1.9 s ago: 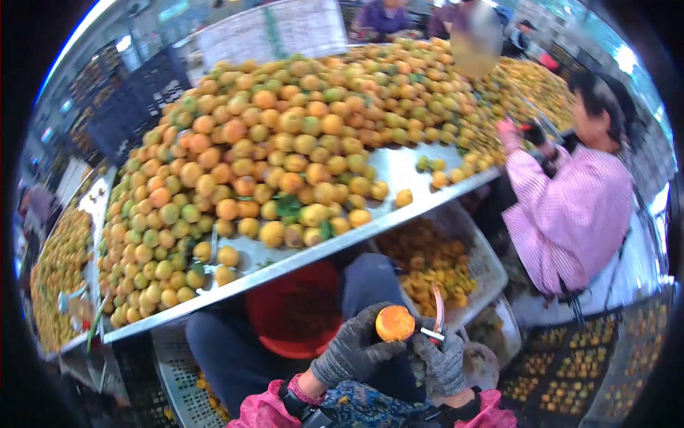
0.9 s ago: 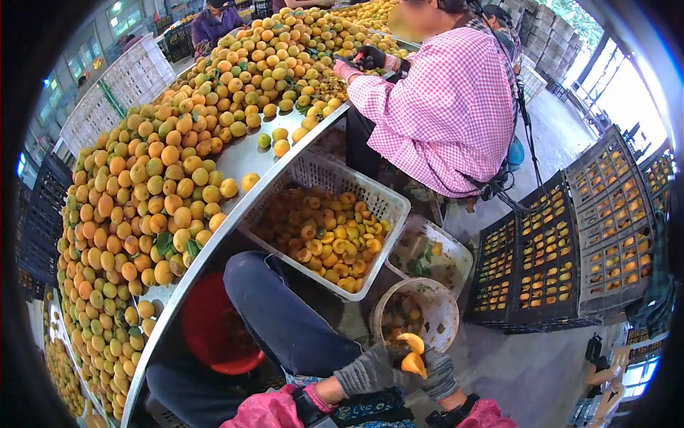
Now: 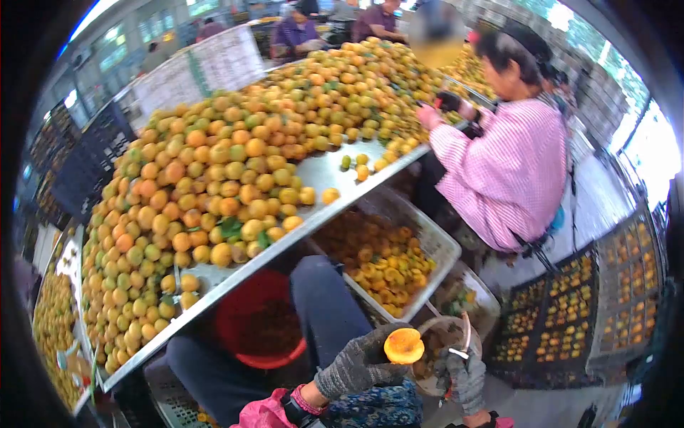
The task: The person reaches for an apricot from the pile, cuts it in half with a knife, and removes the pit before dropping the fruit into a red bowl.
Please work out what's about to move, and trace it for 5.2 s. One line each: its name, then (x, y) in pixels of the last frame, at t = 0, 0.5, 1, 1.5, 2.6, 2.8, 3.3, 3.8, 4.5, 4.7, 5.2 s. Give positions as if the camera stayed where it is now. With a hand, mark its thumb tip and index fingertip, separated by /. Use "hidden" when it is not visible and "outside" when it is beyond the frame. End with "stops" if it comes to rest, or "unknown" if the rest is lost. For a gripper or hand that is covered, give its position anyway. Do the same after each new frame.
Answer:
curved paring knife: (466, 340) (321, 322) (294, 320) (291, 338) (273, 342) (271, 344) (263, 342) (254, 323) (257, 322) (261, 314) (261, 299)
orange apricot: (404, 346) (294, 328) (261, 328) (257, 334) (258, 338) (261, 340) (251, 339) (249, 336) (248, 336) (254, 336) (229, 333)
left hand: (406, 371)/(406, 327) (301, 346)/(282, 313) (257, 344)/(256, 311) (265, 354)/(241, 307) (267, 346)/(236, 323) (274, 349)/(250, 332) (261, 345)/(248, 331) (251, 337)/(255, 330) (250, 339)/(257, 331) (268, 347)/(262, 333) (214, 333)/(233, 320)
right hand: (445, 359)/(445, 354) (313, 347)/(314, 338) (283, 341)/(291, 330) (289, 356)/(293, 341) (277, 351)/(269, 321) (281, 356)/(265, 320) (267, 353)/(251, 325) (253, 344)/(246, 318) (248, 336)/(246, 322) (251, 329)/(252, 322) (253, 302)/(257, 323)

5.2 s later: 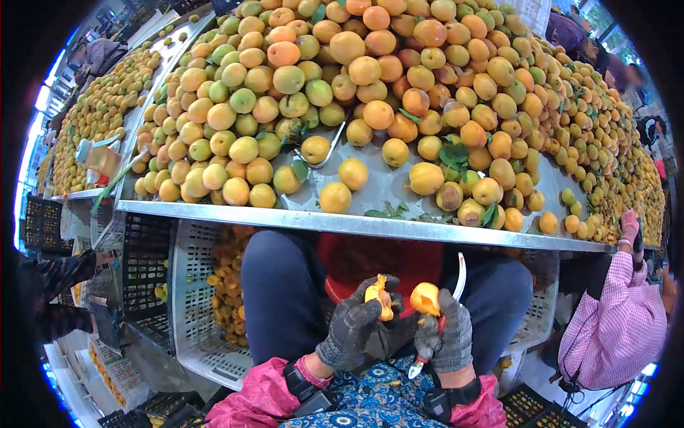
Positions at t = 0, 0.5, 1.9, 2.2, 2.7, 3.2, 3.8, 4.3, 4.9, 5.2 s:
curved paring knife: (455, 295) (433, 312) (454, 280) (455, 285) (451, 289) (486, 273) (464, 290) hidden hidden hidden
orange apricot: (379, 299) (380, 316) (374, 326) (289, 342) hidden hidden hidden hidden hidden hidden
large yellow apricot: (425, 179) (425, 179) (425, 179) (425, 179) (425, 179) (432, 174) (422, 246) (427, 307) (434, 315) (434, 334)
left hand: (373, 299)/(391, 281) (376, 310)/(396, 295) (364, 298)/(403, 296) (263, 315)/(312, 310) (333, 233)/(331, 190) (439, 195)/(435, 157) (440, 265)/(434, 233) (430, 340)/(441, 299) (457, 351)/(449, 302) (453, 366)/(441, 307)
right hand: (447, 293)/(421, 308) (396, 332)/(402, 319) (425, 293)/(429, 285) (425, 302)/(429, 291) (434, 305)/(433, 284) (472, 289)/(464, 279) (458, 317)/(443, 300) (427, 345)/(436, 309) (440, 349)/(435, 327) (441, 360)/(437, 342)

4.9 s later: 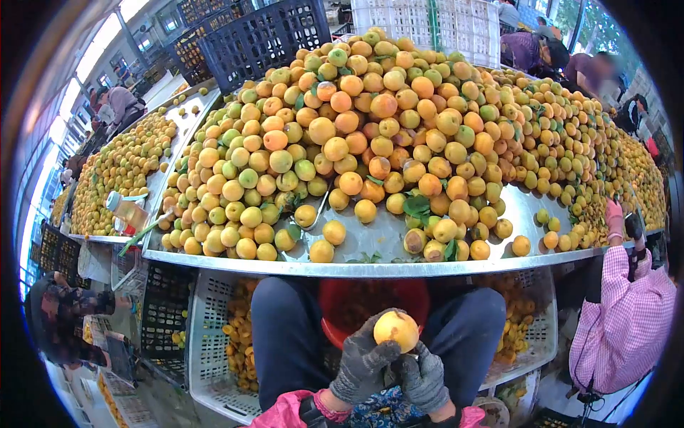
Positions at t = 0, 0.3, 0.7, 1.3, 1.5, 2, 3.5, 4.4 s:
curved paring knife: hidden hidden (405, 357) (400, 352) hidden hidden (358, 367) (410, 311)
large yellow apricot: (395, 332) (395, 345) (378, 352) (380, 334) (376, 336) (369, 331) (359, 355) (355, 342)
left hand: (401, 350)/(400, 317) (404, 365)/(396, 322) (381, 370)/(386, 333) (400, 365)/(390, 332) (398, 387)/(385, 352) (386, 372)/(367, 329) (354, 327)/(372, 344) (339, 322)/(364, 327)
right hand: (401, 358)/(400, 342) (405, 369)/(404, 356) (404, 375)/(400, 358) (392, 358)/(396, 327) (387, 360)/(392, 328) (381, 362)/(391, 321) (352, 375)/(362, 337) (417, 315)/(374, 326)

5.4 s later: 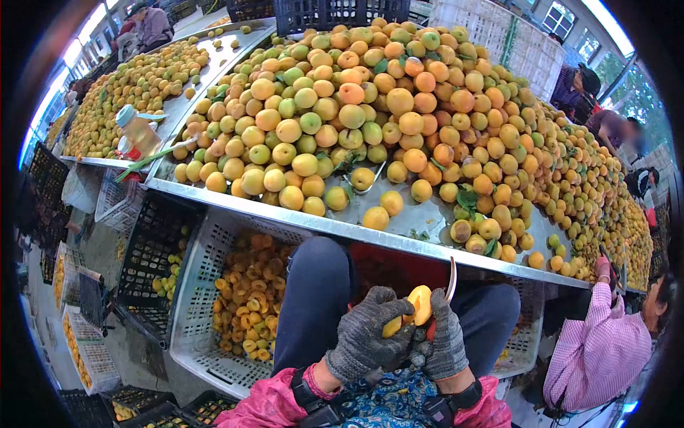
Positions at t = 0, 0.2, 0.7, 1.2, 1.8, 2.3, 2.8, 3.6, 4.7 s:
curved paring knife: (449, 293) (456, 299) (451, 309) (452, 307) (455, 288) (422, 345) (418, 320) (414, 334) (459, 292)
large yellow apricot: (408, 312) (417, 315) (413, 321) (384, 329) (391, 353) (395, 345) (395, 334) (393, 318) hidden
left hand: (408, 328)/(410, 308) (417, 336)/(419, 317) (418, 339)/(416, 320) (398, 327)/(401, 318) (378, 314)/(405, 335) (387, 311)/(409, 333) (393, 322)/(395, 322) (380, 288)/(395, 300) (401, 215)/(406, 188)
right hand: (444, 287)/(415, 295) (440, 300)/(418, 309) (436, 311)/(415, 315) (432, 312)/(413, 317) (418, 293)/(402, 290) (403, 349)/(408, 324) (395, 327)/(398, 320) (398, 334)/(402, 317) (450, 306)/(453, 294)

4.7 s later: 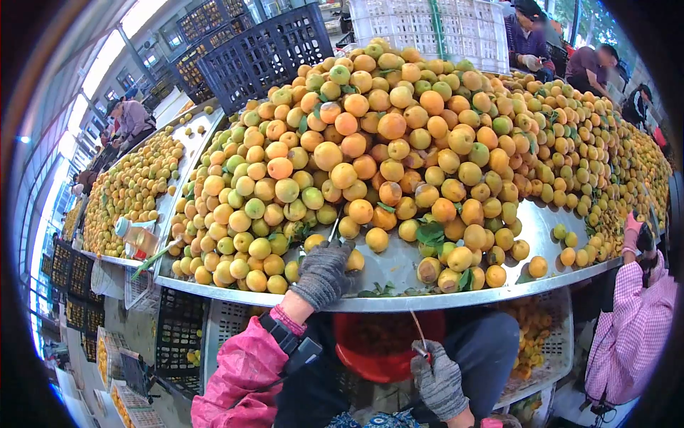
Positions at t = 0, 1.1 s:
curved paring knife: (423, 342) (435, 362)
round yellow apricot: (353, 261) (413, 352)
left hand: (351, 276)/(351, 246) (394, 348)/(415, 347)
right hand: (411, 361)/(420, 344) (423, 385)/(424, 370)

